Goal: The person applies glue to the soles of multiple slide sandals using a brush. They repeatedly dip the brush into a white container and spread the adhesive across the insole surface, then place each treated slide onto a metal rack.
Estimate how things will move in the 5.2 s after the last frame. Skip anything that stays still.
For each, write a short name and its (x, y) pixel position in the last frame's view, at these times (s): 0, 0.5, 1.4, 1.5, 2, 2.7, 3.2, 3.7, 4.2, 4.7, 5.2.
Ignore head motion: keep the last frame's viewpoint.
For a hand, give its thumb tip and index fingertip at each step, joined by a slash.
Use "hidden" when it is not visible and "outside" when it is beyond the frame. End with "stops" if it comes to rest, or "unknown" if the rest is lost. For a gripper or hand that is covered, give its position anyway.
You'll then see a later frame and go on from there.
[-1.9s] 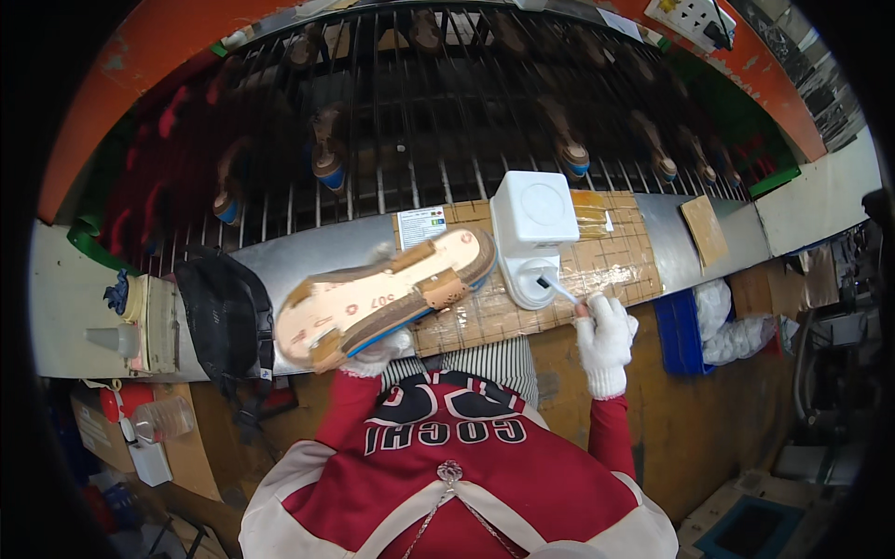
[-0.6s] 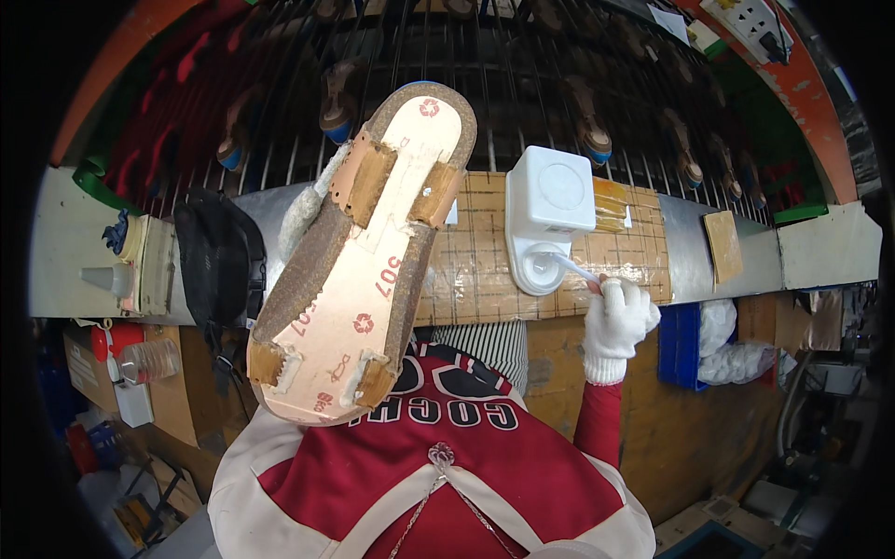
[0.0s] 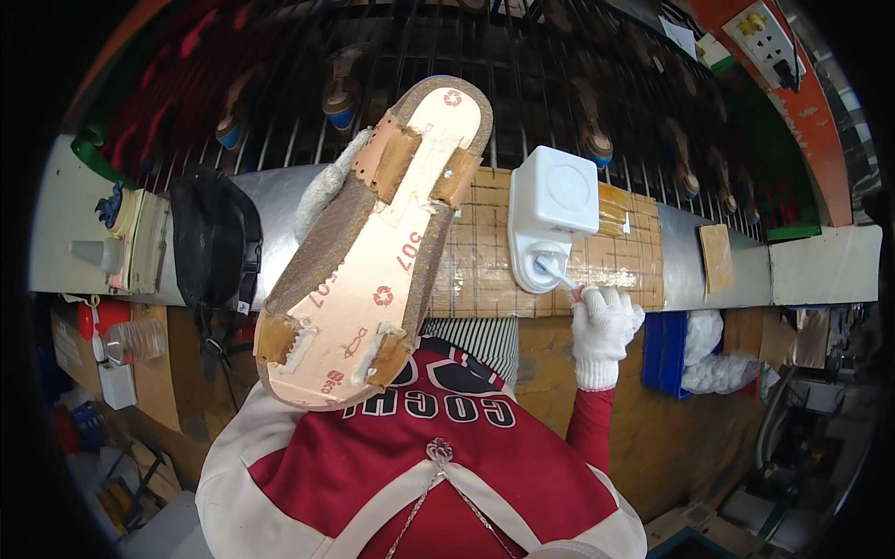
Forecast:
tan sandal on blue last: (380, 245) (420, 247) (435, 249) (434, 248) (428, 236) (429, 212) (429, 219) (437, 208) (457, 197) (447, 195) (442, 202)
white glue brush: (562, 278) (563, 285) (519, 173) (523, 168) (502, 209) (498, 240) (510, 201) (508, 253) (514, 283) (533, 215) (520, 255)
left hand: (331, 172)/(383, 147) (385, 198)/(428, 168) (405, 221)/(403, 161) (402, 219)/(410, 161) (406, 213)/(399, 147) (420, 199)/(394, 152) (432, 217)/(413, 194) (448, 199)/(422, 170) (457, 182)/(435, 146) (451, 177)/(424, 143) (445, 182)/(422, 142)
right hand: (577, 296)/(583, 297) (576, 301)/(570, 309) (537, 206)/(552, 192) (551, 194)/(566, 185) (530, 232)/(546, 217) (524, 264)/(536, 250) (547, 223)/(562, 214) (530, 272)/(545, 257) (543, 291)/(563, 283) (560, 250)/(581, 237) (541, 285)/(547, 278)

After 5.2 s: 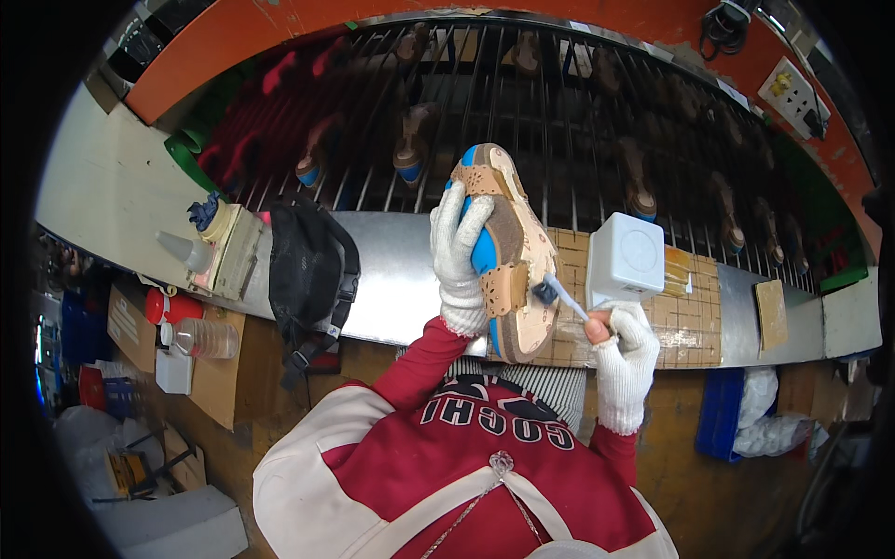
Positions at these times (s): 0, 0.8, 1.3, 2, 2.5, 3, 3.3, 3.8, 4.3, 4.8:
tan sandal on blue last: (506, 252) (517, 252) (535, 244) (522, 243) (522, 250) (519, 256) (519, 261) (529, 273) (506, 247) (487, 295)
white glue brush: (568, 299) (572, 298) (590, 255) (562, 304) (555, 341) (573, 313) (573, 315) (560, 341) (635, 341) (640, 341)
left hand: (510, 236)/(491, 202) (513, 235)/(508, 203) (516, 218)/(519, 187) (509, 224)/(501, 190) (498, 225)/(499, 190) (489, 234)/(517, 199) (486, 240)/(519, 205) (501, 249)/(539, 217) (477, 261)/(474, 203) (439, 261)/(495, 257)
right hand: (583, 324)/(589, 320) (585, 316)/(598, 303) (602, 285)/(608, 279) (581, 324)/(597, 313) (577, 348)/(595, 337) (594, 331)/(610, 320) (595, 331)/(614, 319) (581, 344)/(598, 335) (645, 363)/(654, 364) (653, 359)/(659, 363)

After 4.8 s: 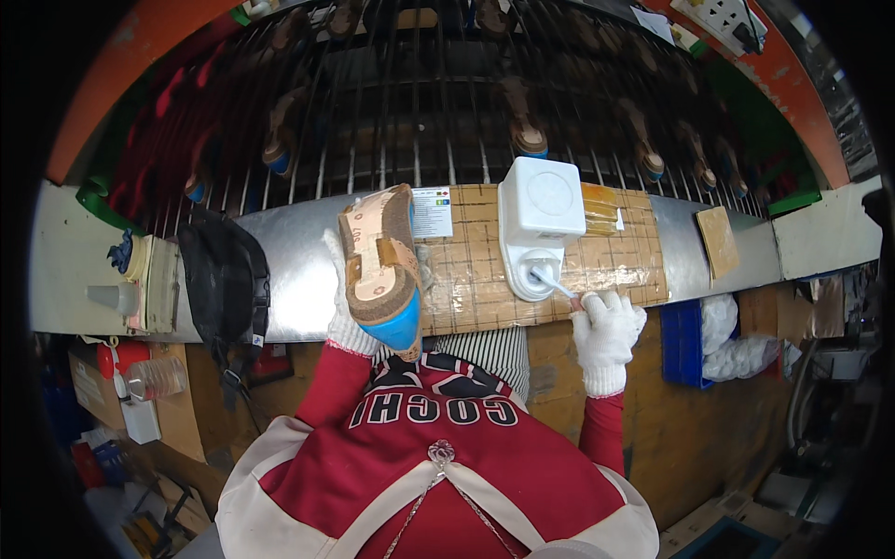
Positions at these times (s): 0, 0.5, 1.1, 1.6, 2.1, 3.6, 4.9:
tan sandal on blue last: (383, 268) (434, 266) (434, 279) (426, 274) (432, 266) (415, 227) (412, 230)
white glue brush: (558, 286) (545, 269) (475, 236) (470, 233) (474, 232) (462, 294) (471, 281)
left hand: (327, 245)/(386, 227) (388, 221)/(437, 217) (415, 263)/(433, 235) (400, 244)/(435, 232) (399, 219)/(438, 217) (370, 168)/(416, 164) (364, 177)/(420, 178)
right hand: (577, 303)/(584, 306) (569, 292)/(579, 289) (504, 264)/(512, 251) (498, 250)/(508, 233) (500, 251)/(510, 239) (485, 300)/(496, 284) (496, 288)/(505, 272)

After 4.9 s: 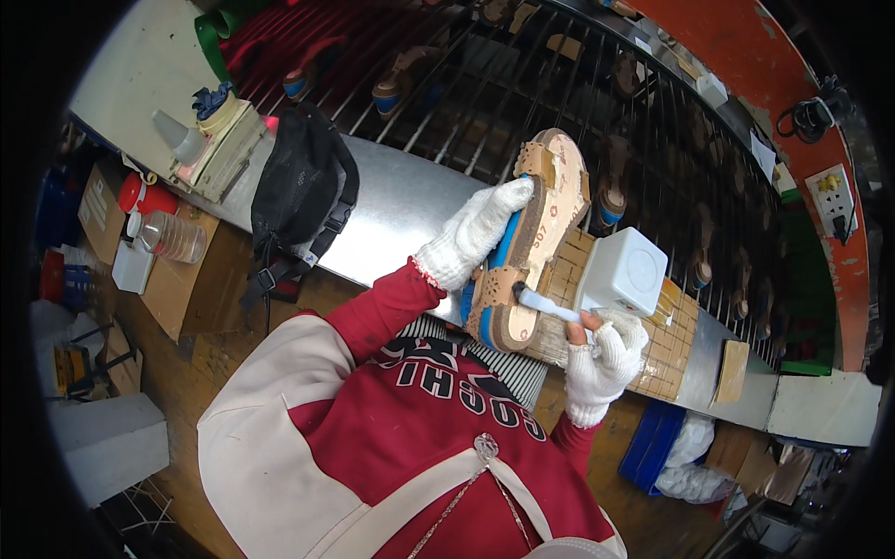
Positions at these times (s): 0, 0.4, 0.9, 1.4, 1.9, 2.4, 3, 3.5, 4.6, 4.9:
tan sandal on blue last: (529, 240) (529, 243) (506, 225) (498, 218) (512, 231) (524, 247) (526, 250) (526, 266) (490, 242) (495, 138)
white glue brush: (551, 307) (550, 301) (527, 310) (514, 324) (544, 313) (512, 333) (530, 324) (574, 270) (623, 211) (676, 244)
left hand: (523, 176)/(550, 199) (522, 179)/(552, 201) (484, 159)/(517, 170) (478, 153)/(510, 161) (494, 150)/(532, 167) (511, 164)/(554, 185) (505, 170)/(553, 192) (528, 203)/(545, 226) (481, 175)/(499, 201) (457, 109)/(504, 130)
right hand: (567, 323)/(584, 315) (569, 317)/(581, 308) (545, 329)/(554, 323) (538, 336)/(554, 337) (561, 330)/(581, 322) (537, 345)/(554, 338) (546, 344)/(562, 342) (576, 299)/(588, 299) (577, 226)/(609, 209) (633, 262)/(656, 242)

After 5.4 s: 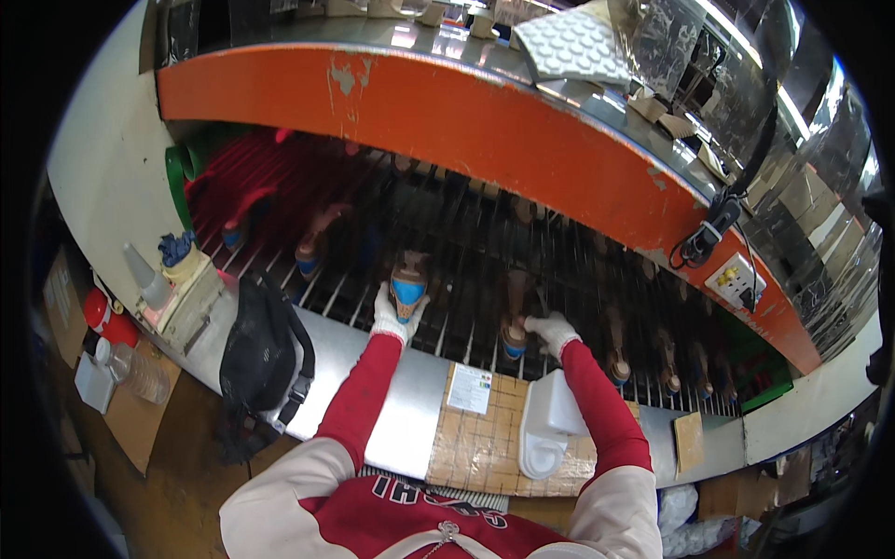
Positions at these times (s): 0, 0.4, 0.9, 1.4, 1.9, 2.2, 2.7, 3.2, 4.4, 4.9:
white glue brush: (543, 303) (533, 309) (538, 302) (548, 303) (562, 305) (583, 397) (573, 473) (554, 466) (535, 432) (543, 418)
tan sandal on blue last: (516, 316) (514, 316) (513, 317) (506, 318) (498, 350) (452, 400) (417, 410) (399, 418) (502, 463) (488, 460)
left hand: (379, 282)/(401, 277) (369, 292)/(396, 287) (422, 318)/(438, 320) (443, 310)/(466, 313) (469, 336)/(512, 346) (441, 401)/(476, 371) (391, 445)/(402, 375) (370, 430)/(336, 352) (477, 434)/(486, 389) (468, 440)/(471, 397)
right hand: (520, 319)/(533, 318) (511, 332)/(524, 329) (528, 325)/(530, 324) (517, 318)/(533, 315) (549, 338)/(559, 339) (580, 419)/(571, 409) (582, 485)/(578, 487) (565, 480)/(572, 483) (539, 453)/(547, 441) (556, 437)/(567, 427)

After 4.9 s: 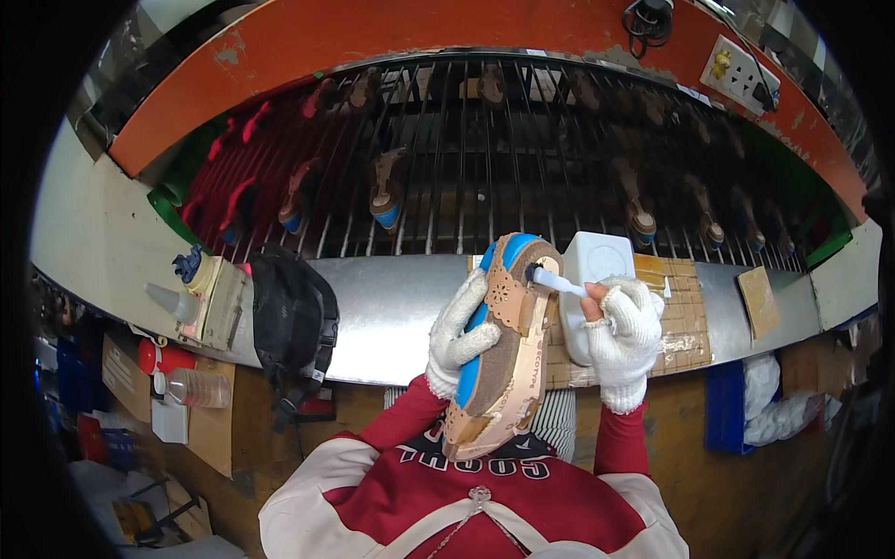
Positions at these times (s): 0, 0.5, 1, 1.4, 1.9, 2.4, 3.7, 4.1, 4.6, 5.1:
white glue brush: (561, 284) (562, 288) (567, 292) (566, 308) (553, 318) (531, 299) (550, 354) (544, 351) (528, 337) (532, 376)
tan sandal on blue last: (502, 345) (500, 344) (509, 335) (510, 331) (492, 323) (482, 321) (495, 293) (482, 308) (479, 311) (478, 304)
left hand: (489, 329)/(484, 282) (487, 320)/(477, 267) (500, 322)/(481, 260) (497, 320)/(481, 260) (464, 307)/(446, 243) (461, 310)/(451, 254) (501, 277)/(484, 254) (485, 292)/(469, 266) (480, 296)/(466, 269) (476, 283)/(463, 258)
right hand: (582, 304)/(590, 290) (585, 302)/(588, 283) (590, 305)/(596, 288) (587, 320)/(594, 303) (571, 334)/(578, 320) (557, 324)/(565, 305) (560, 354)/(574, 342) (558, 370)/(562, 356) (546, 360)/(552, 344) (551, 384)/(559, 369)

